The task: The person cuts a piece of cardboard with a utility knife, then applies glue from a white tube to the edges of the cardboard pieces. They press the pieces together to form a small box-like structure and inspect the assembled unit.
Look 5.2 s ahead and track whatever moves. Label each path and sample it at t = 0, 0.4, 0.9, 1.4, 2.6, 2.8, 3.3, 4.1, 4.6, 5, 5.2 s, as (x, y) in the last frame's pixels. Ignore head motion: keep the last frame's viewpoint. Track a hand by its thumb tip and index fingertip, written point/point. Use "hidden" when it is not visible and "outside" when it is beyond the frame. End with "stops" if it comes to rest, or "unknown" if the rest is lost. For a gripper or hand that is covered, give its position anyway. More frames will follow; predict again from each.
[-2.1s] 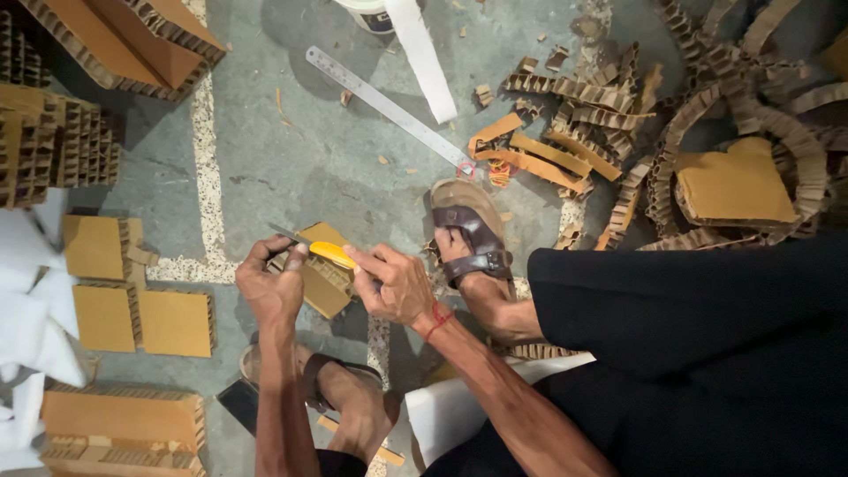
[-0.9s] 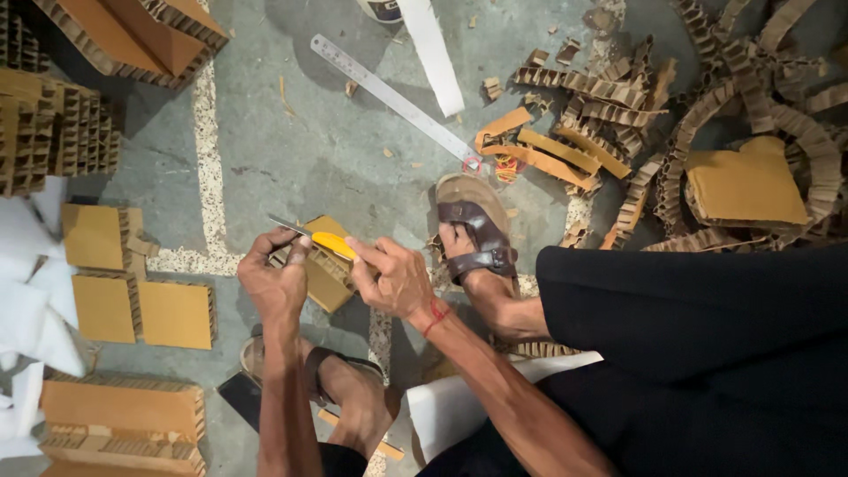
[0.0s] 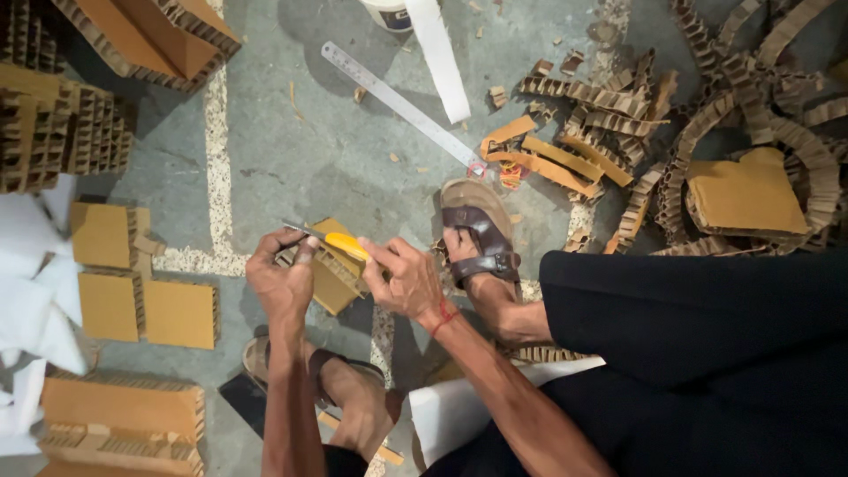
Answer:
yellow utility knife: (346, 245) (375, 220) (300, 183) (360, 143) (377, 200) (376, 204) (400, 220) (403, 241) stops
small three-panel honeycomb cardboard piece: (335, 270) (333, 268) (337, 273) (336, 270) (337, 274) (338, 277) (339, 279) (317, 260) (323, 252) (309, 214) (311, 212)
left hand: (309, 241)/(300, 234) (307, 243)/(298, 235) (309, 244)/(299, 238) (309, 245)/(298, 238) (317, 245)/(304, 241) (317, 246)/(306, 242) (319, 246)/(310, 242) (247, 277)/(202, 280) (278, 269)/(281, 271) (300, 273)/(292, 249) (305, 270)/(300, 248)
right hand: (371, 263)/(361, 241) (385, 237)/(383, 237) (312, 228)/(324, 217) (320, 180)/(341, 188) (383, 194)/(376, 214) (382, 202)/(371, 211) (398, 223)/(382, 190) (386, 238)/(385, 208) (392, 217)/(391, 199) (390, 166)/(406, 140) (461, 60)/(412, 76)

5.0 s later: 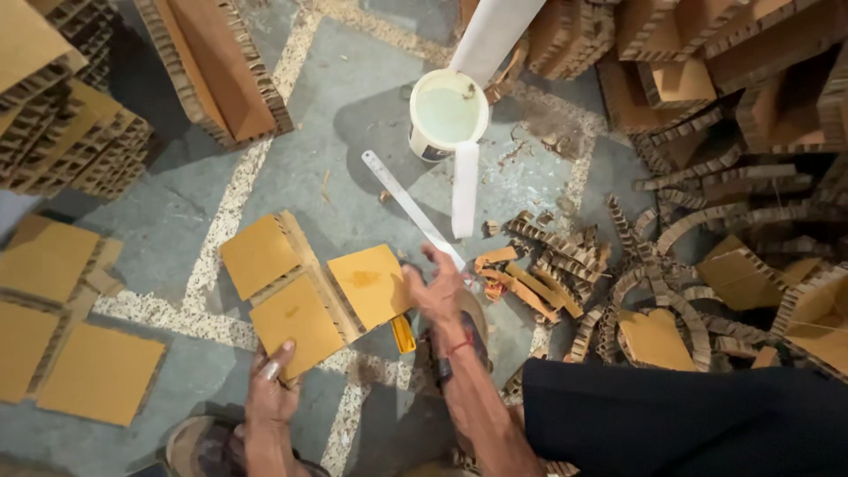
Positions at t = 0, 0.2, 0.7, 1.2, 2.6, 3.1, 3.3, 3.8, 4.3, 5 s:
small three-panel honeycomb cardboard piece: (313, 291) (311, 290) (315, 291) (316, 284) (265, 284) (237, 289) (250, 294) (240, 295) (251, 288) (276, 325)
white foam strip: (465, 189) (463, 187) (503, 105) (522, 44) (388, 276) (372, 315) (357, 285) (388, 307) (361, 266) (368, 292)
left hand: (287, 347)/(281, 322) (288, 347)/(285, 324) (295, 343)/(292, 322) (299, 338)/(305, 318) (283, 334)/(284, 310) (261, 341)/(257, 316) (282, 352)/(276, 318) (261, 356)/(260, 327) (280, 355)/(272, 321) (239, 336)/(250, 314)
right hand: (405, 266)/(418, 249) (479, 204)/(437, 204) (484, 109)/(498, 103) (507, 53)/(519, 47) (371, 303)/(376, 289) (347, 332)/(348, 313) (325, 296)/(329, 277) (374, 337)/(377, 314) (336, 290)/(342, 263) (345, 316)/(348, 296)

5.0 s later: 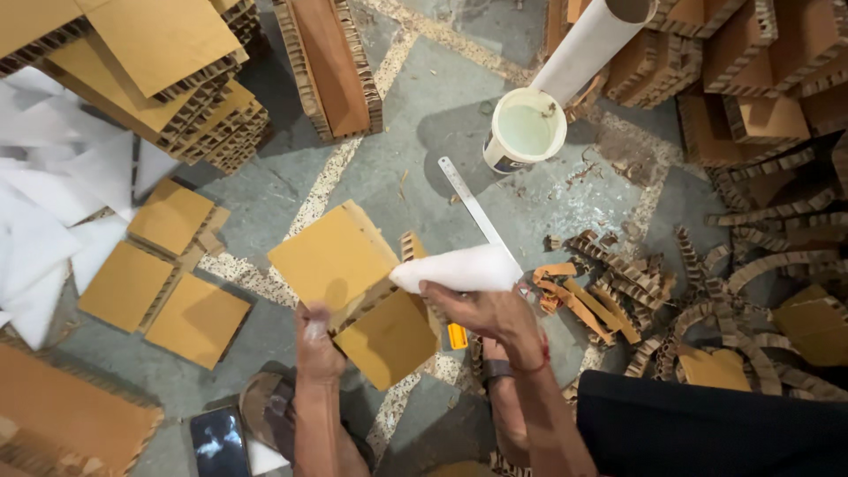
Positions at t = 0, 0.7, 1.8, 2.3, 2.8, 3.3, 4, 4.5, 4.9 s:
small three-panel honeycomb cardboard piece: (360, 294) (364, 311) (357, 292) (357, 295) (364, 312) (375, 321) (380, 328) (387, 330) (380, 334)
white foam strip: (457, 270) (585, 113) (539, 191) (477, 275) (466, 252) (467, 228) (492, 253) (503, 249) (499, 277)
left hand: (330, 297)/(339, 281) (322, 296)/(324, 279) (321, 281)/(312, 258) (332, 285)/(319, 260) (332, 296)/(329, 275) (341, 305)/(339, 274) (349, 312)/(354, 286) (360, 312)/(360, 286) (338, 316)/(349, 294)
right hand: (428, 292)/(431, 276) (553, 127)/(568, 113) (527, 203)/(513, 210) (429, 280)/(440, 262) (425, 269)/(427, 248) (425, 248)/(431, 232) (456, 282)/(462, 259) (456, 269)/(459, 249) (460, 300)/(462, 273)

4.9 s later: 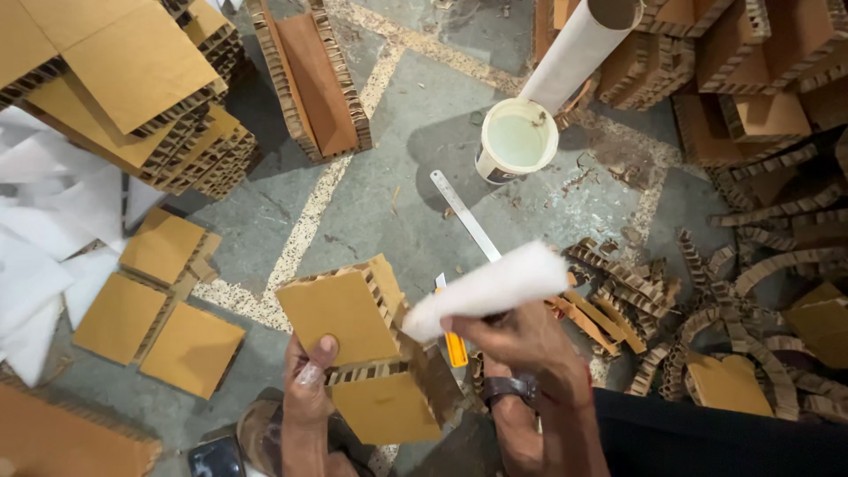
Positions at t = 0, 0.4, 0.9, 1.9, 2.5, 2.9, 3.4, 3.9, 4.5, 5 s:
small three-panel honeycomb cardboard piece: (371, 355) (376, 363) (379, 374) (386, 376) (374, 379) (360, 361) (343, 346) (331, 318) (352, 273) (369, 261)
white foam strip: (486, 291) (491, 299) (486, 281) (489, 246) (498, 287) (478, 327) (489, 327) (632, 107) (586, 85) (579, 137)
left hand: (326, 340)/(338, 315) (321, 344)/(334, 324) (329, 346)/(339, 322) (337, 352)/(346, 328) (325, 353)/(337, 329) (311, 343)/(322, 320) (284, 339)/(293, 307) (256, 328)/(277, 294) (298, 318)/(309, 285) (337, 304)/(337, 280)
right hand: (447, 318)/(448, 289) (446, 335)/(439, 309) (441, 308)/(433, 291) (449, 283)/(452, 270) (462, 332)/(465, 303) (447, 372)/(450, 341) (468, 371)/(462, 346) (582, 132)/(604, 115) (561, 104)/(571, 98) (571, 142)/(565, 150)

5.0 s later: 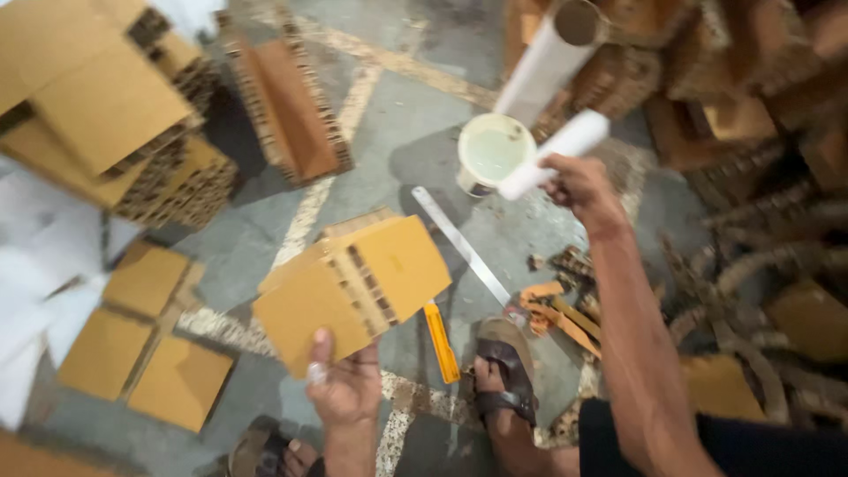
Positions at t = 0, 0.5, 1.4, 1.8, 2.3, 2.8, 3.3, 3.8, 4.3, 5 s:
small three-panel honeycomb cardboard piece: (351, 288) (329, 293) (321, 309) (331, 310) (333, 309) (331, 305) (319, 308) (327, 302) (334, 274) (364, 300)
white foam strip: (554, 154) (460, 291) (447, 317) (435, 258) (465, 256) (507, 309) (498, 349) (469, 349) (566, 299) (567, 124)
left hand: (319, 334)/(319, 309) (319, 342)/(322, 311) (310, 356)/(312, 327) (325, 358)/(324, 322) (320, 364)/(317, 330) (302, 367)/(302, 324) (291, 363)/(300, 338) (298, 351)/(309, 323) (303, 337)/(306, 320) (328, 375)/(325, 372)
right hand: (546, 159)/(542, 167) (421, 321)/(433, 293) (409, 353)/(412, 328) (386, 288)/(394, 266) (411, 295)/(417, 272) (441, 346)/(445, 320) (453, 398)/(449, 367) (434, 385)/(438, 353) (511, 311)/(515, 301) (532, 145)/(545, 130)

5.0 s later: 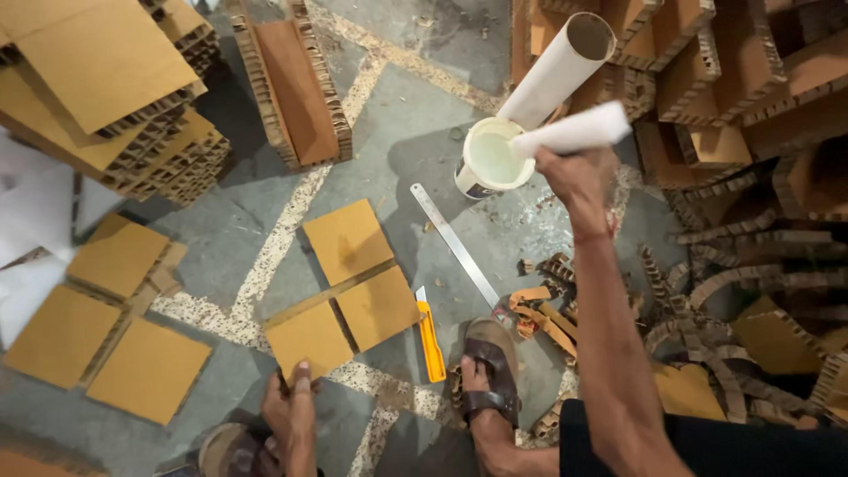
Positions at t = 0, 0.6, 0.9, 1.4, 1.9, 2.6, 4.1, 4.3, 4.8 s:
small three-panel honeycomb cardboard piece: (344, 291) (340, 281) (344, 280) (340, 284) (324, 281) (312, 288) (317, 280) stops
white foam strip: (570, 131) (553, 113) (550, 115) (487, 213) (397, 297) (358, 277) (355, 233) (332, 237) (297, 196)
left hand: (303, 366)/(298, 364) (306, 359)/(307, 358) (324, 356)/(323, 355) (334, 349)/(328, 359) (332, 344)/(321, 354) (328, 346)/(318, 357) (336, 342)/(321, 351) (328, 340)/(316, 348) (327, 334)/(316, 342)
right hand: (536, 147)/(547, 134) (531, 135)/(539, 129) (532, 132)/(539, 141) (481, 222)/(481, 226) (378, 313)/(387, 308) (334, 295)/(342, 289) (327, 258)/(336, 246) (311, 260)/(322, 256) (271, 216)/(284, 202)

